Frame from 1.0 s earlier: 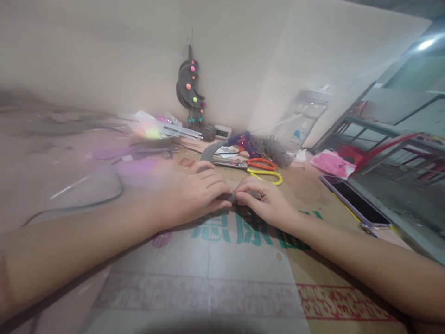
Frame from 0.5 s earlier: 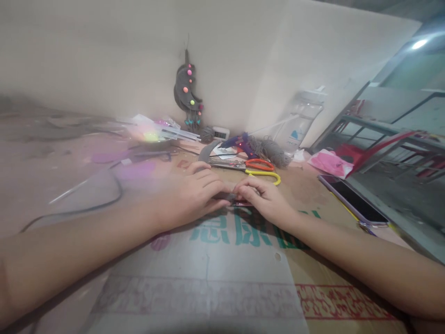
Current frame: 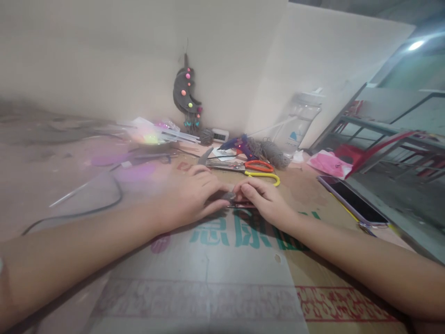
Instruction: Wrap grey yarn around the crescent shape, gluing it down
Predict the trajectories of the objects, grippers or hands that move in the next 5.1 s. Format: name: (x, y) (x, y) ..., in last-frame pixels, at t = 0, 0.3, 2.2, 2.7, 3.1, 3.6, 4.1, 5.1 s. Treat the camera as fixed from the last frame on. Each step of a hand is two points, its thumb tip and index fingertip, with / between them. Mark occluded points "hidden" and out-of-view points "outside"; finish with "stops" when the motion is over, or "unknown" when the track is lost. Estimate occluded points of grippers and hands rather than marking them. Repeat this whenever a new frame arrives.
grey felt crescent: (204, 161) (208, 163) (205, 159) (205, 159) (204, 160) (204, 158) (216, 169) (205, 167)
small metal thread snips: (241, 203) (240, 204) (299, 159) (287, 158) (253, 198) hidden hidden hidden
left hand: (228, 204)/(227, 196) (227, 201)/(226, 192) (219, 190)/(220, 185) (220, 192)/(220, 188) (222, 194)/(219, 190) (227, 200)/(227, 189) (214, 166)/(212, 160) (208, 164)/(204, 158)
right hand: (240, 186)/(237, 198) (240, 183)/(242, 194) (300, 164)/(308, 164) (285, 166)/(281, 158) (254, 187)/(257, 194) (222, 197)/(227, 203) (241, 179)/(246, 186) (242, 174)/(241, 186)

